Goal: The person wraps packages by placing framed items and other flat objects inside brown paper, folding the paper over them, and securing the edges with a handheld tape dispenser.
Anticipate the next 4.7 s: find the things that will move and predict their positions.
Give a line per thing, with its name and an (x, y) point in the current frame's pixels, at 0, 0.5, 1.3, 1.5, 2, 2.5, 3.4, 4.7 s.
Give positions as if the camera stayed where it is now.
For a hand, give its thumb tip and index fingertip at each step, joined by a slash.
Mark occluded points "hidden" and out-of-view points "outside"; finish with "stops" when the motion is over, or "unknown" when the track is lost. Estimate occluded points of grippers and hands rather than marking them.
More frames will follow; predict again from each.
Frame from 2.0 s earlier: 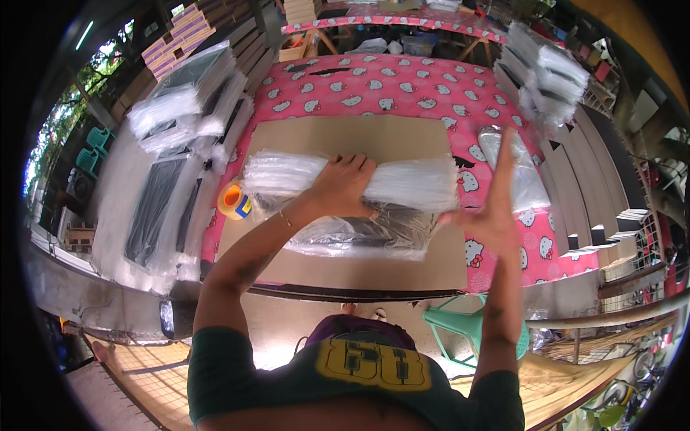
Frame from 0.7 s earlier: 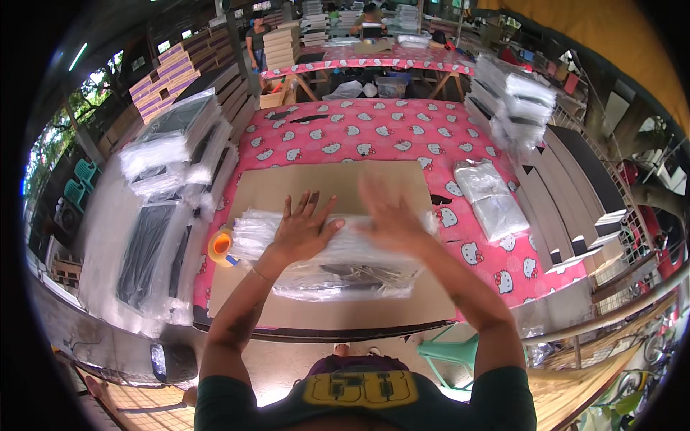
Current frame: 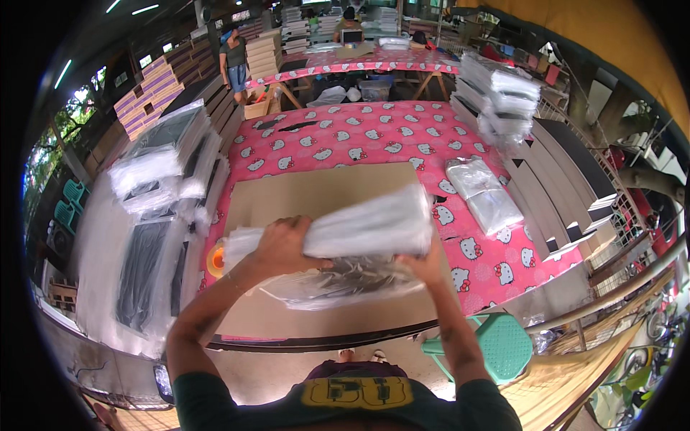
plastic-wrapped stack of white frames with dark panels: (340, 246) (337, 230) (347, 227) (333, 252) (328, 247) stops
brown wrapping paper sheet: (323, 199) (323, 199) (323, 199) (323, 199) (323, 199) (323, 199) (256, 267) (320, 243)
orange and blue tape dispenser: (217, 261) (217, 261) (217, 261) (217, 261) (217, 261) (233, 248) (133, 281) (136, 278)
left hand: (329, 263)/(310, 224) (314, 273)/(303, 254) (304, 262)/(297, 257) (292, 257)/(289, 266) (288, 257)/(287, 273) (254, 256)/(242, 240) (143, 283)/(132, 264) (253, 282)/(253, 282)
right hand: (396, 257)/(416, 223) (312, 240)/(319, 184) (385, 246)/(393, 241) (368, 237)/(371, 248) (359, 246)/(364, 253) (431, 237)/(446, 232) (425, 215)/(417, 212) (358, 255)/(362, 229)

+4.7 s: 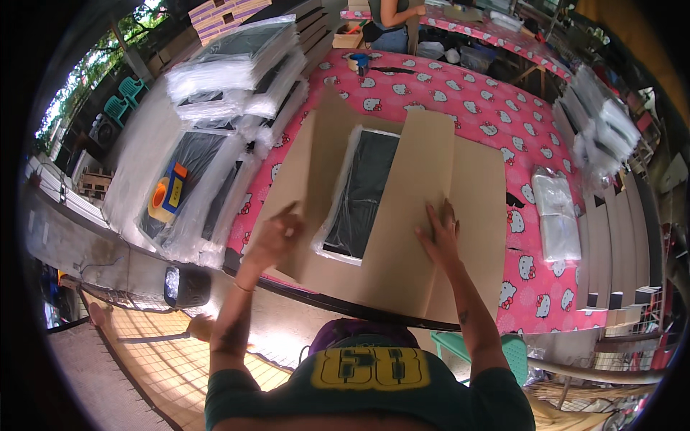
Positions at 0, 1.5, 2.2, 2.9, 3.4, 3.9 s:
brown wrapping paper sheet: (394, 215) (398, 227) (390, 225) (395, 222) (385, 229) (378, 231)
left hand: (300, 229)/(301, 229) (387, 183)/(391, 172) (402, 232)/(399, 216) (405, 241)/(399, 236) (293, 264)/(274, 246) (173, 190)/(158, 171)
right hand: (419, 231)/(432, 205) (425, 254)/(444, 251) (403, 244)/(412, 224) (405, 245)/(420, 225) (418, 247)/(415, 234) (420, 246)/(416, 234)

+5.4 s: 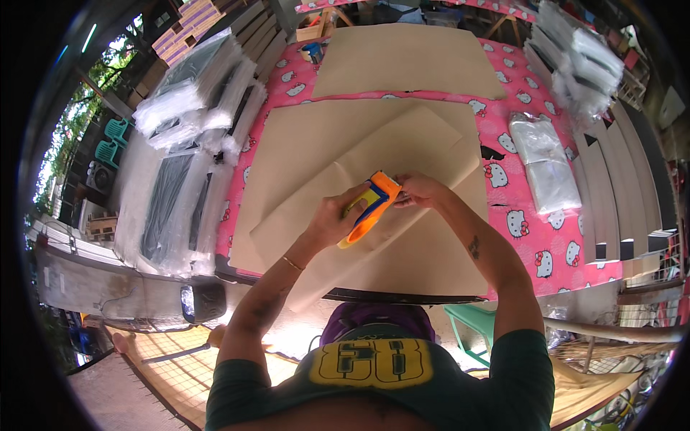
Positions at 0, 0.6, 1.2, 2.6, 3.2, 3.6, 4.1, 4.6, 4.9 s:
brown wrapping paper sheet: (367, 194) (376, 198) (366, 210) (318, 209) (335, 242) stops
brown wrapping paper sheet: (313, 145) (313, 145) (313, 145) (313, 145) (313, 145) (330, 190) (305, 211) (288, 225) (288, 225)
orange and blue tape dispenser: (369, 208) (388, 200) (282, 274) (227, 222) stops
left hand: (367, 201)/(370, 184) (416, 179)/(411, 176) (303, 271)/(301, 256) (303, 194)/(305, 206) (273, 258)/(267, 253) (249, 243)/(237, 244) (240, 246)/(238, 246) (240, 263)/(229, 257) (300, 243)/(298, 228)
right hand: (392, 185)/(387, 186) (415, 173)/(412, 163) (404, 191)/(406, 165) (383, 241)/(401, 231) (479, 248)/(504, 242) (496, 254)/(502, 251) (486, 259)/(490, 254) (457, 309)/(470, 302) (422, 288)/(425, 275)

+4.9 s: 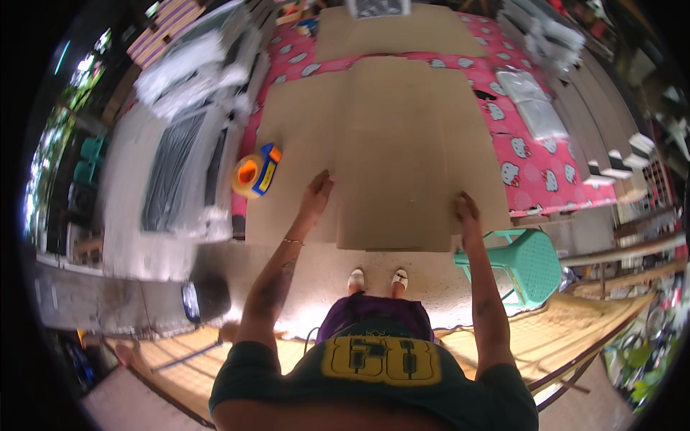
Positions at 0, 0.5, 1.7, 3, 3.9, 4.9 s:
brown wrapping paper sheet: (394, 156) (420, 160) (427, 150) (428, 153) (430, 151) (425, 146)
left hand: (332, 182)/(326, 171) (375, 166)/(378, 159) (372, 245)/(375, 220) (360, 194)/(367, 187) (440, 271)/(438, 240) (432, 238)/(436, 222)
right hand: (460, 204)/(457, 196) (451, 206)/(455, 197) (421, 206)/(406, 191) (399, 208)/(418, 200) (454, 224)/(445, 201) (414, 223)/(443, 220)

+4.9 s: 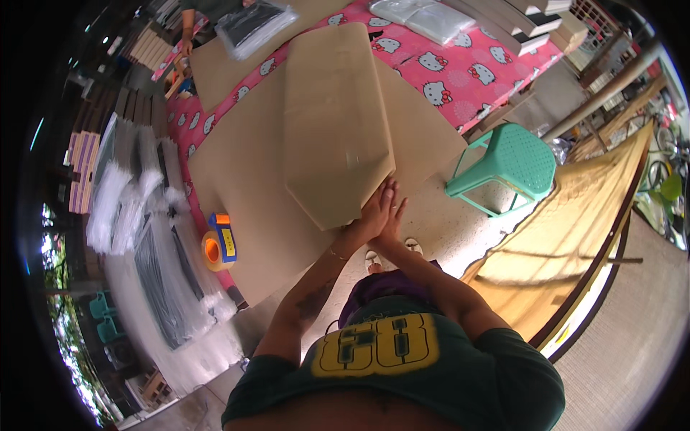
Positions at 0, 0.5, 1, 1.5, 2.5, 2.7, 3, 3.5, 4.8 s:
brown wrapping paper sheet: (336, 124) (338, 120) (331, 127) (329, 127) (341, 112) (339, 114) (346, 105) (344, 108) (332, 115)
orange and blue tape dispenser: (219, 244) (219, 244) (219, 244) (219, 244) (219, 244) (219, 244) (219, 244) (219, 244) (355, 162)
left hand: (396, 204)/(391, 186) (385, 147)/(388, 125) (303, 185)/(312, 188) (351, 238)/(360, 244) (323, 214)/(332, 190) (325, 212)/(333, 188) (340, 189)/(341, 177) (345, 178)/(338, 173) (377, 158)/(383, 142)
right hand: (374, 198)/(398, 178) (380, 179)/(376, 189) (303, 184)/(309, 170) (302, 181)/(303, 164) (379, 197)/(368, 178) (375, 199)/(367, 181) (377, 192)/(371, 177) (362, 185)/(367, 171) (358, 180)/(408, 161)

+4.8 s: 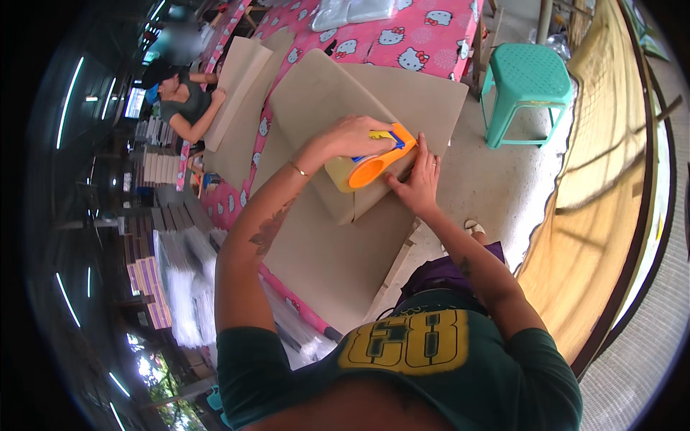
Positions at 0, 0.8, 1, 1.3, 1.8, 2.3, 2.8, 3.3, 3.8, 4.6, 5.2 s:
brown wrapping paper sheet: (334, 131) (339, 133) (337, 127) (331, 134) (343, 130) (248, 105) (271, 115) (214, 244) (232, 122) (353, 128) (361, 124)
orange and blue tape dispenser: (372, 158) (293, 211) (284, 243) stops
left hand: (391, 144)/(391, 128) (301, 217)/(292, 205) (320, 222)/(299, 211) (338, 213)/(336, 200) (300, 151)/(314, 150) (233, 183)/(241, 169) (233, 181)/(243, 166) (267, 283)/(235, 314) (242, 174)/(217, 177) (349, 158)/(332, 139) (334, 142)/(336, 134)
right hand: (392, 176)/(426, 133) (391, 167)/(402, 131) (368, 181)/(380, 143) (373, 177)/(378, 146) (351, 88)/(360, 84) (321, 20)/(305, 37) (303, 27)/(295, 44) (242, 187)/(234, 162) (279, 31)/(262, 51) (406, 223)/(389, 203) (389, 200)/(388, 183)

